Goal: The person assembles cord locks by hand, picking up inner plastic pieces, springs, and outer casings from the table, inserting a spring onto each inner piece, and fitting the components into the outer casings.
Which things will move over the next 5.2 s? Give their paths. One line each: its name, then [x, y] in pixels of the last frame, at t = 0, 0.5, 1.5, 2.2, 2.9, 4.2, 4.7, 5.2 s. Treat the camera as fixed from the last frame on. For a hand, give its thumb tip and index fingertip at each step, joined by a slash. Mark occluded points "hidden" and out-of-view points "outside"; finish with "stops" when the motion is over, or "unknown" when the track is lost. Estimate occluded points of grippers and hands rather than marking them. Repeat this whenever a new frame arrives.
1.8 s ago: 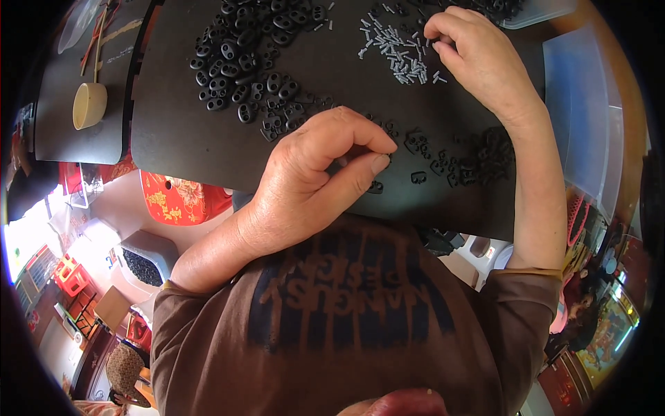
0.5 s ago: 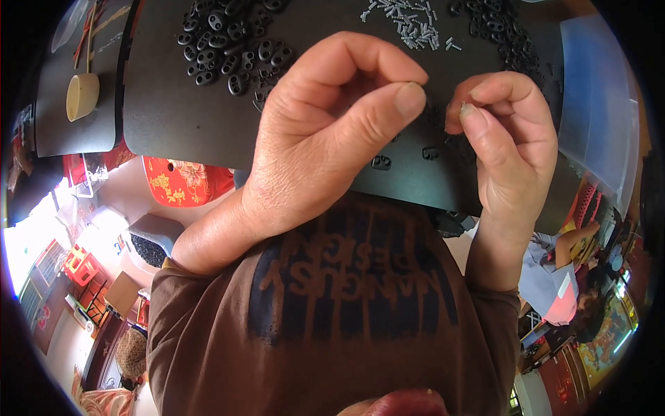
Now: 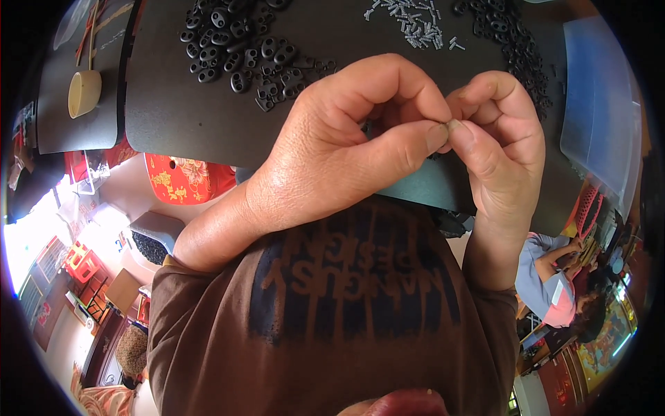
black plastic inner piece: hidden hidden [438, 106] [430, 100] [422, 103] [420, 108] [423, 110] [382, 74]
small metal spring: hidden hidden hidden hidden [434, 121] [432, 115] [415, 97] [399, 82]
left hand: [430, 140]/[438, 124] [432, 132]/[432, 114] [426, 123]/[432, 108] [409, 112]/[436, 90] [413, 117]/[432, 95] [410, 117]/[421, 97] [405, 121]/[417, 101] [374, 86]/[383, 65]
right hand: [463, 129]/[465, 91] [459, 125]/[460, 85] [461, 124]/[464, 94] [449, 124]/[447, 100] [455, 125]/[453, 104] [450, 121]/[451, 104] [439, 125]/[446, 110] [490, 151]/[495, 138]

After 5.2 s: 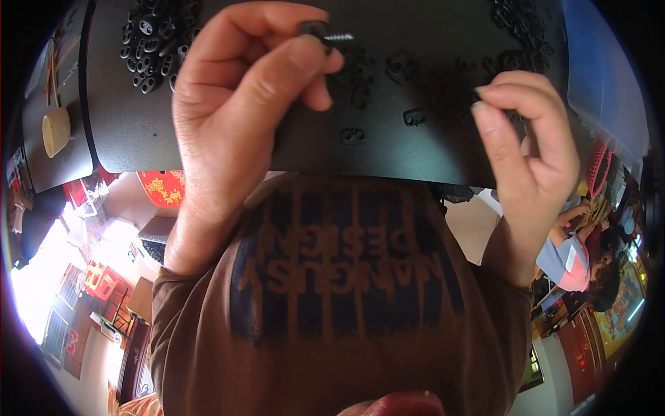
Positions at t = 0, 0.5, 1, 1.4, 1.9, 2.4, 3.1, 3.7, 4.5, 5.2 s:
black plastic inner piece: [314, 33] [239, 36] [226, 177] [250, 193] [242, 212] [237, 207] [192, 205] [390, 258] [340, 169] [334, 166]
small metal spring: [339, 37] [263, 33] [242, 179] [266, 197] [253, 215] [248, 211] [210, 208] [416, 264] [367, 174] hidden
black oval outer casing: hidden hidden hidden hidden [220, 85] [222, 96] [251, 84] [447, 229] [406, 158] [364, 160]
left hand: [303, 50]/[314, 23] [222, 54]/[237, 19] [221, 186]/[216, 162] [246, 203]/[240, 185] [234, 215]/[236, 202] [231, 211]/[232, 196] [190, 216]/[179, 169] [375, 273]/[403, 215] [323, 179]/[345, 130] [328, 182]/[339, 134]
right hand: [486, 111]/[491, 93] [441, 114]/[443, 95] [506, 87]/[514, 81] [385, 110]/[387, 97] [242, 83]/[224, 74] [247, 87]/[238, 91] [286, 99]/[255, 70] [482, 245]/[457, 169] [435, 170]/[391, 109] [386, 179]/[384, 135]

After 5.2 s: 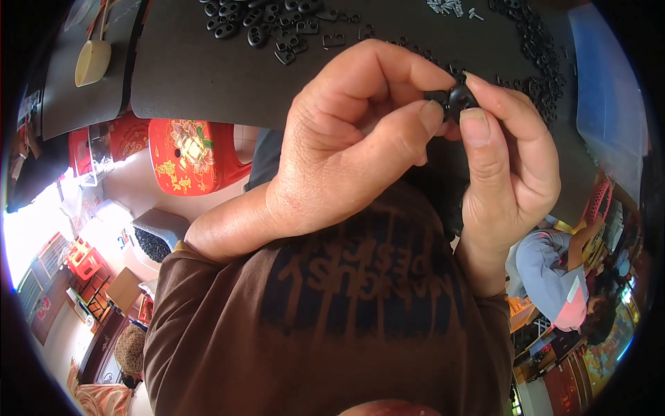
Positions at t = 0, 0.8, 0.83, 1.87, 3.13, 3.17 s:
black plastic inner piece: [437, 102] [443, 116] [445, 116] [466, 134] hidden hidden
black oval outer casing: [461, 102] [458, 107] [460, 107] [478, 119] hidden hidden
left hand: [433, 112]/[444, 79] [435, 136]/[449, 76] [436, 139]/[450, 76] [452, 151]/[471, 81] [454, 139]/[477, 115] [456, 140]/[479, 118]
right hand: [477, 119]/[476, 86] [481, 133]/[479, 96] [479, 134]/[477, 96] [473, 171]/[477, 92] unknown

